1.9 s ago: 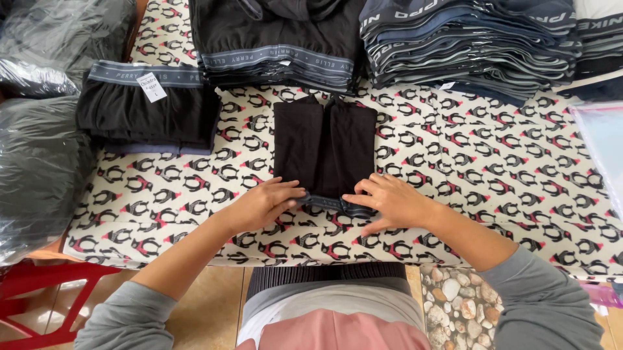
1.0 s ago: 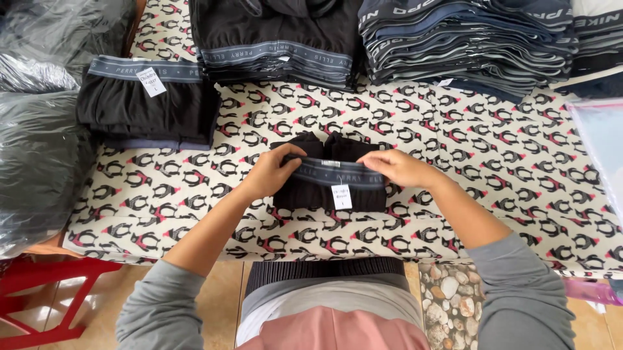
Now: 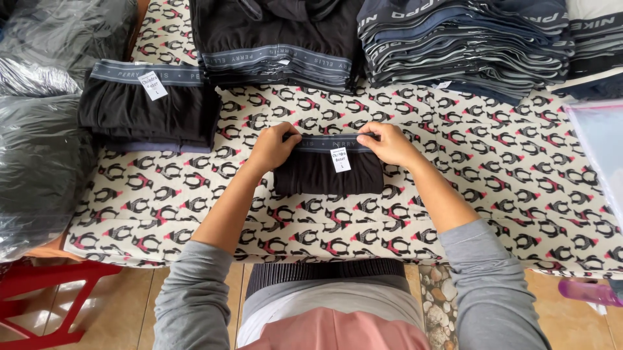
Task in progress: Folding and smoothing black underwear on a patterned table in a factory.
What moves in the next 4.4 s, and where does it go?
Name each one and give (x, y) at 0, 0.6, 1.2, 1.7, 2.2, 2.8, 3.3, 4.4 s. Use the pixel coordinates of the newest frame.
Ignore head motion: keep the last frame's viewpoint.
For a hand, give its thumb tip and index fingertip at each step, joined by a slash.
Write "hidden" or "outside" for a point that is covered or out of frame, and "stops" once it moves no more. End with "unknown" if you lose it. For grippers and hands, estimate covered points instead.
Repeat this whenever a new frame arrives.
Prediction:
left hand: (298, 138)/(298, 134) (294, 144)/(292, 133) (291, 140)/(288, 136) (332, 148)/(333, 135) (333, 149)/(334, 135) (329, 149)/(332, 134) (286, 139)/(279, 136) (323, 166)/(329, 147)
right hand: (359, 138)/(357, 133) (357, 147)/(359, 125) (354, 136)/(355, 133) (355, 137)/(354, 135) (371, 142)/(369, 131) (332, 178)/(333, 153) (333, 181)/(327, 155) (335, 165)/(335, 157)

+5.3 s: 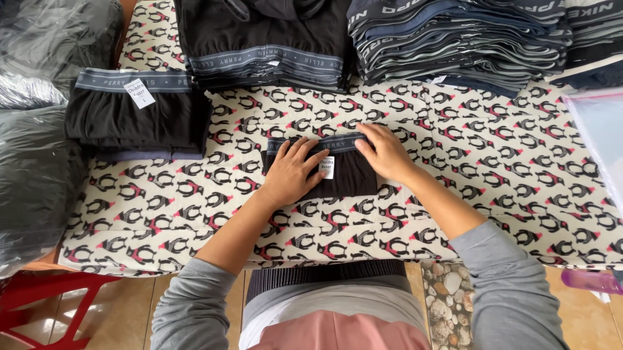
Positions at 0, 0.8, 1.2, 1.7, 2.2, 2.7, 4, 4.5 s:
left hand: (325, 173)/(327, 152) (329, 175)/(329, 148) (329, 179)/(328, 149) (286, 177)/(290, 170) (292, 201)/(288, 187) (298, 185)/(281, 185) (310, 141)/(303, 132) (299, 157)/(298, 143)
right hand: (356, 141)/(356, 126) (351, 138)/(346, 132) (338, 187)/(343, 148) (338, 188)/(341, 148) (344, 204)/(345, 186) (345, 182)/(349, 181) (323, 159)/(322, 144) (343, 164)/(340, 140)

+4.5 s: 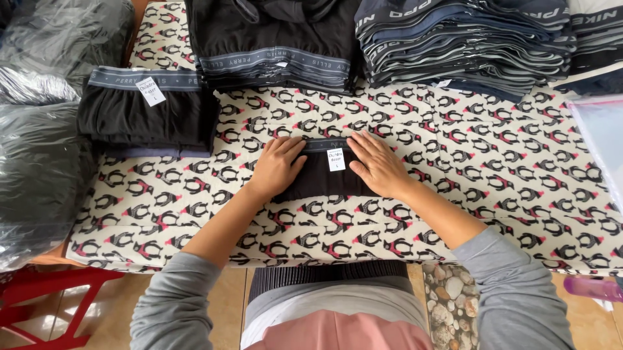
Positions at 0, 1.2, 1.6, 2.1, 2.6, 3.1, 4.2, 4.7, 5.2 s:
black boxer briefs with gray waistband: (323, 169) (327, 169) (326, 169) (292, 140) (139, 90) (139, 104) (133, 97) stops
black boxer briefs with gray waistband: (273, 24) (273, 24) (273, 24) (273, 24) (273, 24) (273, 24) (270, 24) (268, 21) (285, 101)
left hand: (306, 157)/(305, 143) (279, 163)/(276, 152) (277, 164)/(280, 158) (233, 140)/(237, 123) (62, 79)/(74, 61) (74, 93)/(86, 80) (215, 79)/(214, 68) (206, 59)/(205, 57) (239, 144)/(245, 148)
right hand: (350, 165)/(347, 141) (367, 157)/(381, 152) (366, 159)/(381, 144) (349, 126)/(362, 123) (201, 83)/(211, 90) (178, 99)/(172, 79) (329, 77)/(326, 61) (340, 60)/(339, 59) (391, 125)/(386, 125)

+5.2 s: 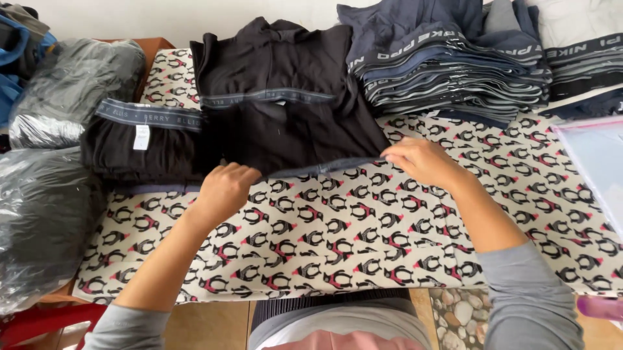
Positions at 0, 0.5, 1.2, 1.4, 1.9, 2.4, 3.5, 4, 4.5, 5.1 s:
black boxer briefs with gray waistband: (290, 136) (323, 207) (327, 204) (329, 202) (330, 204) (329, 199) (328, 193) stops
left hand: (248, 178)/(253, 181) (275, 249)/(266, 251) (321, 168)/(315, 159) (319, 166)/(310, 158) (319, 176)/(306, 166) (303, 156)/(304, 149) (290, 140)/(285, 141) (291, 151)/(283, 149) (287, 143)/(276, 142) (332, 213)/(325, 180)
right hand: (390, 156)/(385, 155) (398, 253)/(397, 253) (387, 150)/(390, 146) (394, 152)/(397, 149) (339, 144)/(347, 147) (335, 139)/(339, 133) (339, 143)/(343, 131) (339, 144)/(344, 132) (341, 147)/(344, 147) (346, 186)/(345, 159)

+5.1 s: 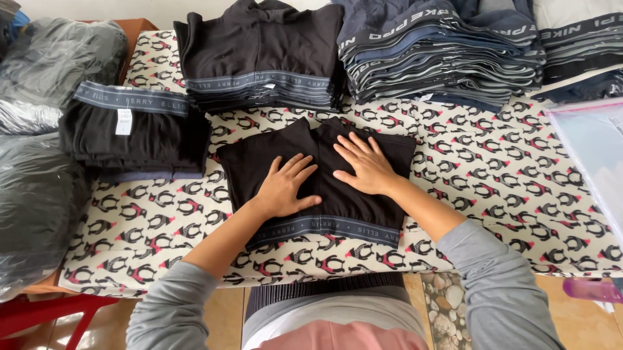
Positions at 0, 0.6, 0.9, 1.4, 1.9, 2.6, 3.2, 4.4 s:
left hand: (321, 201)/(314, 168) (297, 184)/(281, 158) (300, 185)/(296, 160) (328, 222)/(336, 191) (311, 189)/(322, 187) (282, 170)/(254, 149) (284, 170)/(262, 150) (363, 256)/(369, 223)
right hand: (336, 174)/(335, 147) (351, 175)/(354, 145) (341, 190)/(344, 164) (349, 182)/(348, 155) (315, 178)/(309, 157) (319, 183)/(319, 153) (345, 220)/(342, 179) (398, 147)/(412, 139)

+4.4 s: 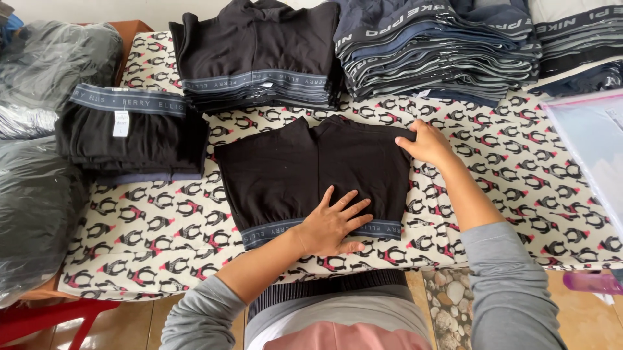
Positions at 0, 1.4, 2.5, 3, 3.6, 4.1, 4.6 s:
black boxer briefs with gray waistband: (315, 180) (298, 181) stops
left hand: (365, 249)/(370, 217) (346, 225)/(347, 225) (361, 239)/(372, 224) stops
right hand: (397, 141)/(411, 132) (347, 134)/(347, 124) (339, 130)/(340, 124) (331, 139)/(333, 137) (321, 155)/(324, 135) (358, 130)/(361, 122) (357, 123)/(358, 122)

